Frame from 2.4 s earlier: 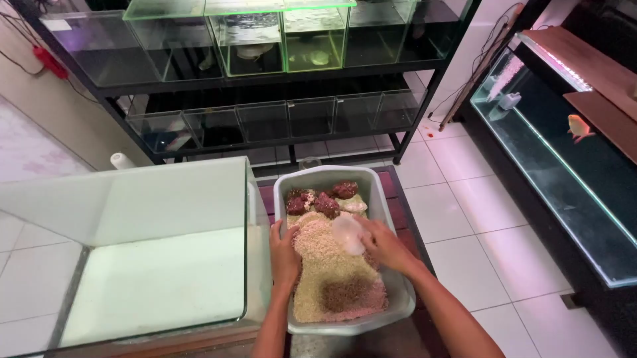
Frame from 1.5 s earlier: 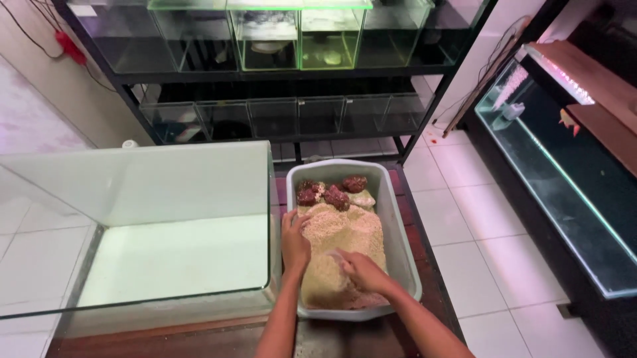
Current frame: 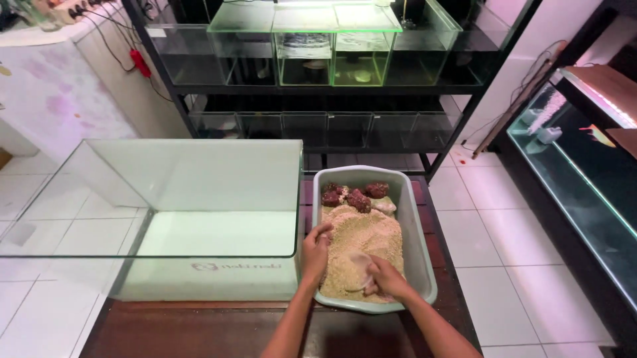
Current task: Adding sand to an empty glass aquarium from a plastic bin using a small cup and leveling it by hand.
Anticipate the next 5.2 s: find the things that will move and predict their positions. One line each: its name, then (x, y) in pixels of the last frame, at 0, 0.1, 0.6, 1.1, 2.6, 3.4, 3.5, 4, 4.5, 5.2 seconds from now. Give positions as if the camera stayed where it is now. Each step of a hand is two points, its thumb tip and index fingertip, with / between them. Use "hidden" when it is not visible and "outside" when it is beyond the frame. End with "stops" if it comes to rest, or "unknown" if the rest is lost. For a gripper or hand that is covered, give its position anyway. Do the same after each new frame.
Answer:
small clear plastic cup: (362, 271) (361, 264) (380, 255) (367, 191) (169, 198) (122, 222) (115, 221) (132, 228) (139, 225) (139, 219)
left hand: (327, 235)/(332, 225) (332, 237)/(335, 226) (351, 247)/(355, 236) (345, 193)/(338, 169) (129, 173)/(145, 162) (114, 153)/(126, 131) (111, 153)/(124, 131) (111, 155)/(126, 135) (112, 155)/(128, 152) (113, 152)/(124, 152)
right hand: (369, 265)/(358, 257) (376, 254)/(365, 245) (397, 247)/(390, 236) (387, 181)/(376, 174) (172, 181)/(175, 175) (126, 220)/(129, 215) (113, 215)/(121, 207) (132, 232)/(136, 221) (134, 224)/(142, 212) (149, 227)/(146, 208)

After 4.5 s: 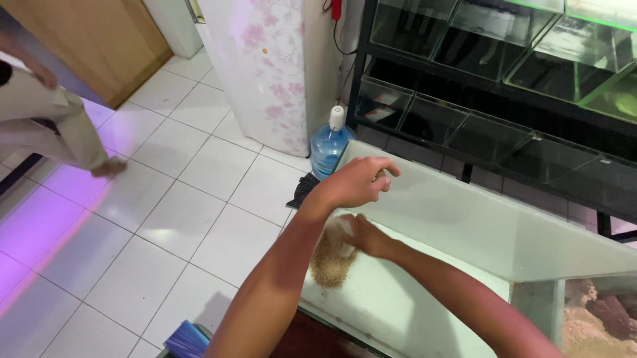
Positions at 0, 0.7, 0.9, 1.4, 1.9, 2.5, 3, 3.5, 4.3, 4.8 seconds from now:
small clear plastic cup: (339, 236) (341, 228) (343, 241) (369, 239) (540, 278) outside outside outside outside outside
left hand: (385, 180)/(397, 178) (384, 174)/(393, 176) (383, 176)/(392, 177) (390, 179)/(396, 176) (516, 243)/(518, 235) outside outside outside outside outside
right hand: (338, 235)/(342, 217) (351, 244)/(351, 218) (343, 259)/(343, 235) (382, 230)/(375, 212) (608, 289)/(589, 249) outside outside outside outside outside

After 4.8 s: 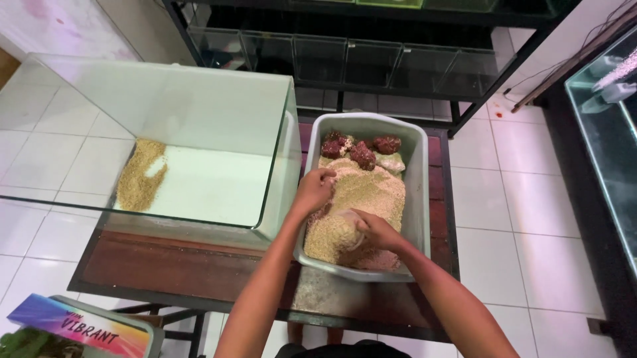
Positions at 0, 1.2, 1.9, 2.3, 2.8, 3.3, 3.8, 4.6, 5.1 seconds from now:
small clear plastic cup: (345, 231) (364, 205) (376, 161) (283, 125) (151, 119) (130, 117) (125, 134) (115, 138) (84, 163)
left hand: (336, 181)/(341, 176) (344, 184)/(344, 183) (358, 141)/(361, 144) (241, 88)/(250, 92) (103, 76)/(130, 80) (105, 99)/(126, 96) (84, 70)/(108, 75) (74, 79)/(89, 92) (74, 83)/(93, 90)
right hand: (354, 221)/(345, 209) (382, 194)/(372, 184) (399, 148)/(381, 142) (293, 111)/(291, 105) (138, 160)/(165, 88) (112, 152)/(135, 83) (123, 157)/(131, 107) (111, 158)/(127, 118) (81, 184)/(88, 144)

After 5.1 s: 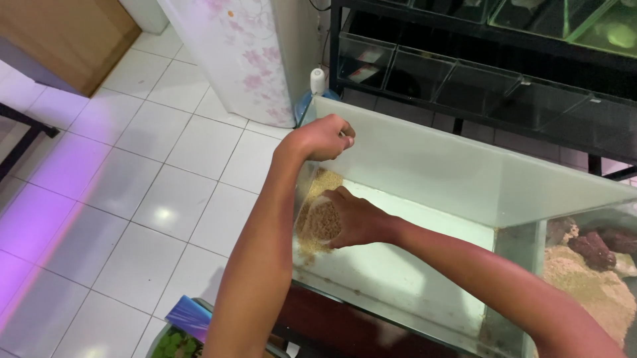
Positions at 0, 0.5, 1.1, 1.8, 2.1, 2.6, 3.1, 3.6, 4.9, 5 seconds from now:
small clear plastic cup: (323, 221) (312, 236) (312, 238) (313, 235) (318, 237) (336, 234) (348, 199) (352, 185) (330, 238) (330, 235)
left hand: (349, 140)/(350, 142) (348, 139)/(349, 143) (352, 141)/(350, 144) (354, 144)/(352, 147) (354, 146)/(350, 149) (350, 147)/(347, 149) (352, 146)/(350, 152) (351, 146)/(347, 154) (342, 150)/(343, 158) (339, 150)/(341, 156)
right hand: (327, 251)/(322, 196) (318, 266)/(309, 208) (316, 269)/(306, 209) (323, 263)/(306, 215) (340, 261)/(310, 215) (354, 262)/(328, 209) (359, 230)/(349, 172) (353, 209)/(362, 157) (361, 262)/(322, 231) (360, 264)/(323, 225)

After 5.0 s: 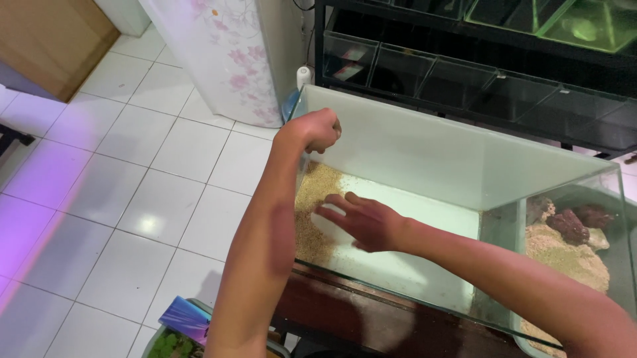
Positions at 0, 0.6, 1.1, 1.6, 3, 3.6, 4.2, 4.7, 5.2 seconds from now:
small clear plastic cup: (326, 219) (378, 168) (355, 146) (359, 133) stops
left hand: (331, 137)/(333, 143) (358, 156)/(355, 150) (338, 121)/(334, 133) (339, 111)/(335, 122) (341, 110)/(339, 123) (342, 112)/(340, 123) (343, 112)/(339, 126) stops
right hand: (356, 246)/(319, 209) (375, 207)/(394, 138) (347, 257)/(327, 229) (308, 239)/(301, 209) (310, 200)/(308, 176) (306, 246)/(292, 224) (312, 258)/(293, 247) (337, 271)/(311, 261) (320, 223)/(309, 201)

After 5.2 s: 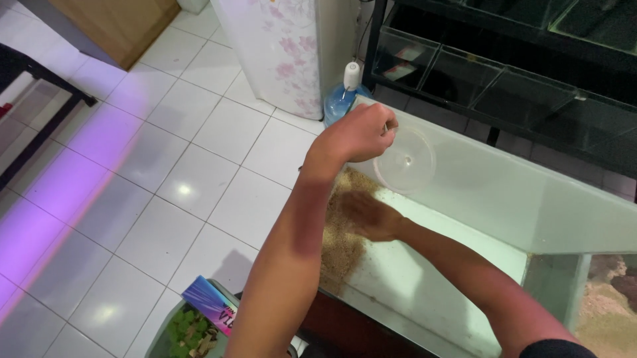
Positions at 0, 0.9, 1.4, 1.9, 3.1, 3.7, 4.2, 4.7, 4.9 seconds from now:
small clear plastic cup: (404, 159) (403, 161) (406, 161) (405, 161) (482, 217) outside outside outside outside
left hand: (393, 130)/(382, 144) (392, 132)/(384, 143) (393, 130)/(385, 142) (392, 130)/(385, 143) (470, 189)/(464, 187) outside outside outside outside
right hand: (348, 234)/(340, 208) (347, 216)/(346, 191) (374, 292)/(347, 268) (342, 239)/(326, 221) (481, 270)/(527, 190) outside outside outside outside

